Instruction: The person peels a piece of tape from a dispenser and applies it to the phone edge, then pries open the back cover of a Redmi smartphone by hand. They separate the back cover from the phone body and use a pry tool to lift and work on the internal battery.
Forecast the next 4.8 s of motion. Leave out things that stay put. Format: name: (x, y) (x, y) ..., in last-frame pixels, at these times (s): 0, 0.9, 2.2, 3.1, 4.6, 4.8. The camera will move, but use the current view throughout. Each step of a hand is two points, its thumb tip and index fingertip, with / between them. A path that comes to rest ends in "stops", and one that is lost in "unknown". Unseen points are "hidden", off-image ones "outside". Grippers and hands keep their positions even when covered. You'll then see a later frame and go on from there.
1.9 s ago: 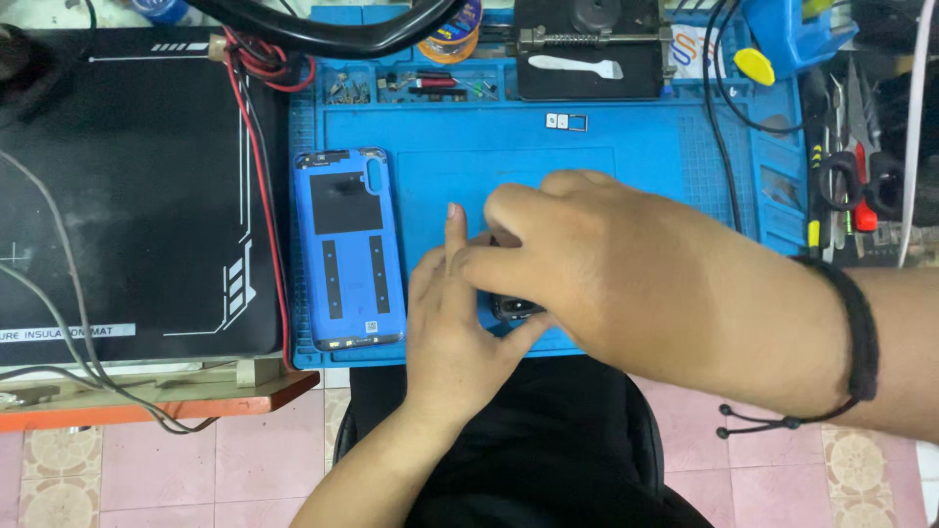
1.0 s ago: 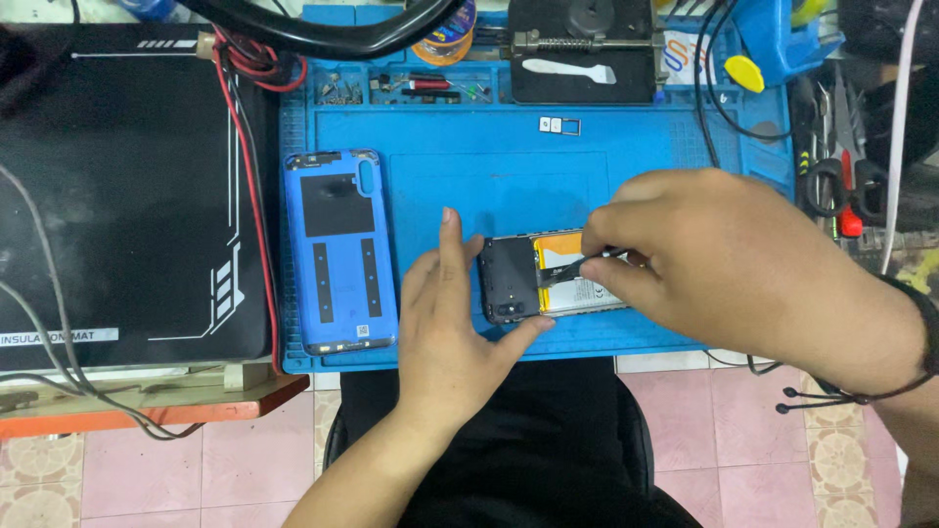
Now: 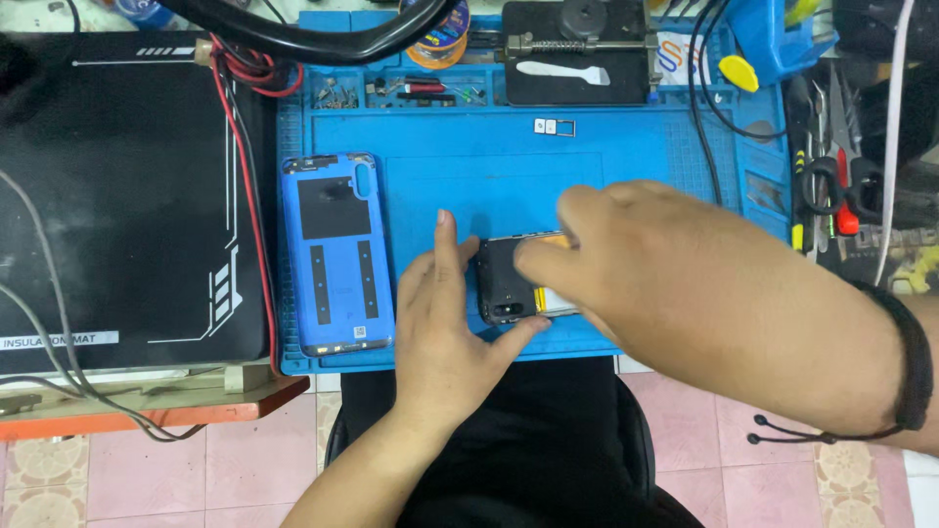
opened smartphone body: (550, 286) (569, 276) (547, 288) (565, 273) (506, 263) (597, 241)
left hand: (542, 326)/(435, 213) (544, 324)/(438, 214) (544, 324)/(437, 214) (535, 330)/(428, 213) (529, 324)/(430, 214) (524, 318)/(428, 213)
right hand: (572, 315)/(567, 276) (555, 262)/(552, 237) (514, 263)/(516, 233) (568, 266)/(573, 241) (532, 328)/(543, 312) (531, 350)/(524, 336)

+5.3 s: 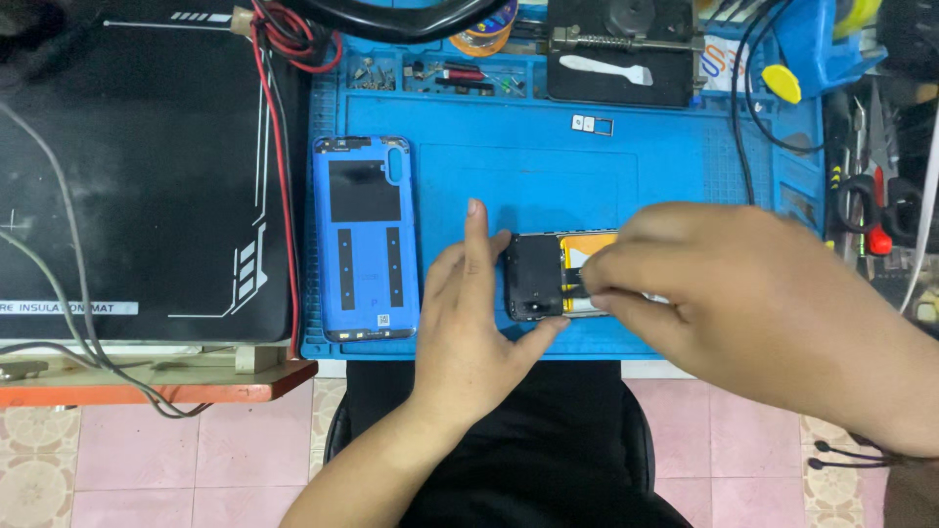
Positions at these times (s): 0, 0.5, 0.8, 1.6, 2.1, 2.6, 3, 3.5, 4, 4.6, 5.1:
silver precision screwdriver: (582, 293) (587, 304) (589, 302) (592, 297) (592, 302) (614, 298) (598, 304) (591, 310) (592, 308) (596, 300) (599, 293)
left hand: (559, 324)/(464, 202) (558, 328)/(466, 207) (558, 329)/(465, 213) (537, 508)/(565, 517) outside (626, 513)/(567, 400) (561, 350)/(492, 233) (548, 328)/(478, 223) (549, 325)/(468, 221) (547, 328)/(470, 227) (547, 332)/(476, 234)
right hand: (604, 315)/(597, 289) (600, 318)/(598, 293) (587, 337)/(600, 313) (597, 326)/(585, 279) (604, 332)/(602, 304) (630, 313)/(629, 294) (615, 326)/(628, 300) (621, 336)/(633, 306) (630, 322)/(603, 275) (631, 361)/(608, 303) (627, 312)/(628, 290)

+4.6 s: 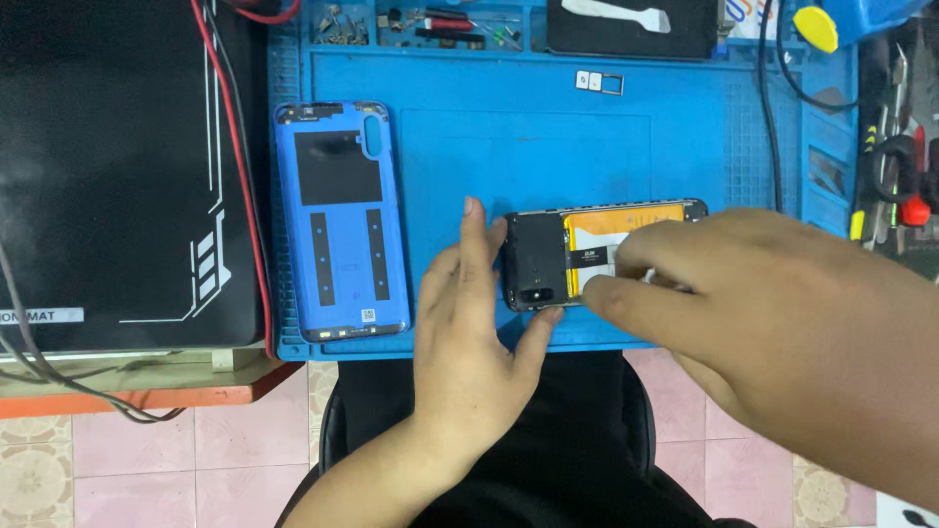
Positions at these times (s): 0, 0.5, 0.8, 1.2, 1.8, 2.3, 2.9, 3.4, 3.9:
opened smartphone body: (602, 254) (595, 246) (593, 243) (560, 236) (561, 251) (574, 250) (603, 253) stops
silver precision screwdriver: (598, 272) (596, 250) (576, 244) (568, 246) (555, 250) (567, 250) (611, 167) (521, 192) (521, 192)
right hand: (644, 347)/(618, 283) (639, 293)/(639, 268) (625, 310)/(632, 277) (620, 344)/(596, 306) (607, 301)/(573, 246) (627, 314)/(595, 266) (652, 195)/(643, 171) (657, 279)/(593, 272) (685, 262)/(563, 277)

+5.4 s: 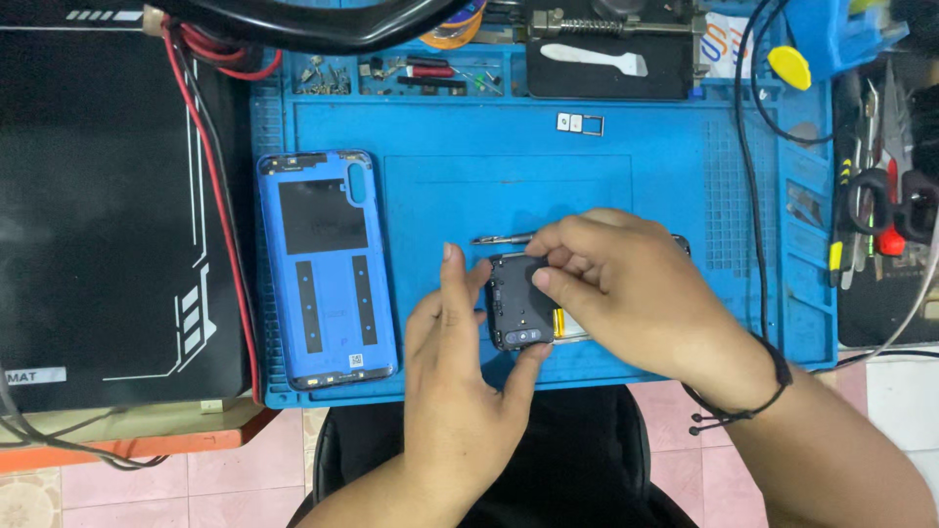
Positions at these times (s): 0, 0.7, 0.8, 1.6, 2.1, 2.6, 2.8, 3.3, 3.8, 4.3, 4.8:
opened smartphone body: (549, 301) (587, 294) (587, 295) (540, 307) (571, 297) stops
left hand: (541, 348)/(444, 247) (532, 350)/(391, 270) (532, 350)/(396, 271) (541, 349)/(428, 260) (537, 353)/(429, 258) (529, 358)/(472, 227) (529, 357)/(505, 208) (524, 354)/(518, 207) (527, 363)/(512, 224) (529, 355)/(502, 265) (521, 359)/(492, 273)
right hand: (543, 284)/(536, 256) (485, 289)/(530, 241) (486, 286)/(527, 244) (511, 279)/(530, 256) (573, 291)/(570, 265) (575, 314)/(554, 287) (577, 316)/(552, 286) (580, 316)/(552, 291) (577, 329)/(557, 300) (581, 337)/(554, 313) (577, 345)/(554, 313)

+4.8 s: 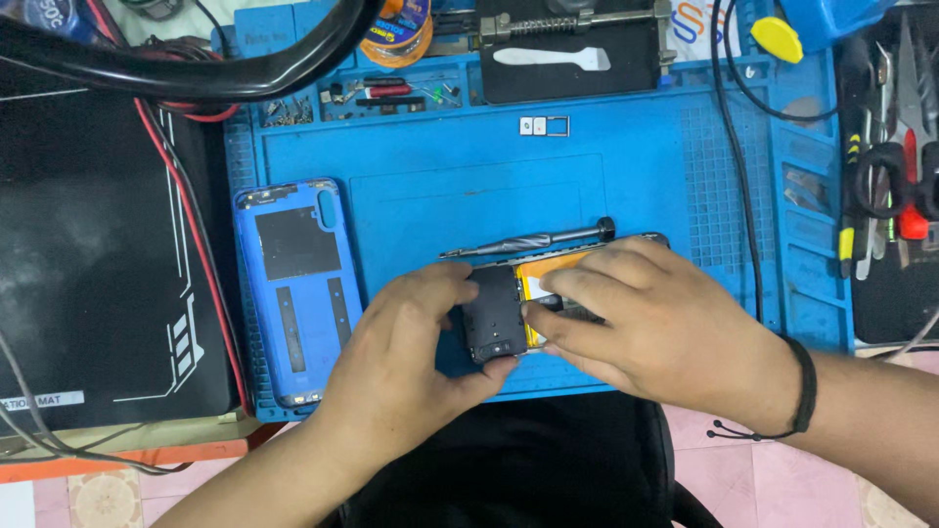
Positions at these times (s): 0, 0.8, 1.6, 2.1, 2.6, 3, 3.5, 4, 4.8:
silver precision screwdriver: (531, 241) (525, 238) (584, 236) (548, 273) (523, 292) (541, 287) (615, 262) (597, 252) (569, 261)
left hand: (506, 365)/(464, 282) (507, 369)/(418, 219) (508, 362)/(430, 204) (511, 358)/(435, 205) (510, 359)/(429, 206) (511, 360)/(435, 207) stops
right hand: (563, 349)/(537, 317) (568, 253)/(552, 224) (625, 251)/(604, 214) (593, 294)/(572, 256) (576, 317)/(555, 275) (594, 309)/(572, 271) (654, 272)/(663, 238) (635, 254)/(642, 225) (618, 274)/(615, 237)

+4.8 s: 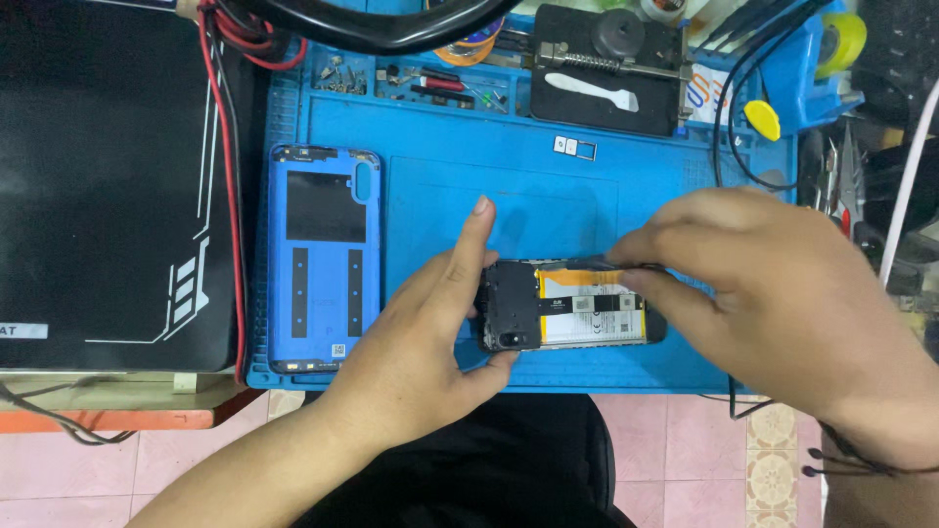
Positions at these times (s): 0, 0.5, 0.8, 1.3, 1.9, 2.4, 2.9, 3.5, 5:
opened smartphone body: (574, 304) (572, 304) (573, 305) (573, 306) (575, 307) (563, 304) (702, 252) (667, 266) (559, 308)
silver precision screwdriver: (602, 265) (617, 310) (619, 307) (604, 265) (606, 243) (597, 228) stops
left hand: (511, 364)/(478, 201) (508, 361)/(481, 203) (503, 361)/(484, 208) (507, 361)/(474, 206) (523, 365)/(504, 202) (501, 365)/(492, 215) (533, 406)/(413, 214) (544, 404)/(474, 247) (497, 358)/(463, 273)
right hand: (629, 288)/(629, 256) (645, 331)/(651, 302) (648, 325)/(651, 294) (632, 252)/(636, 265) (613, 258)/(629, 239) (557, 368)/(532, 255) (772, 284)/(646, 205) (698, 310)/(634, 218) (550, 350)/(542, 318)

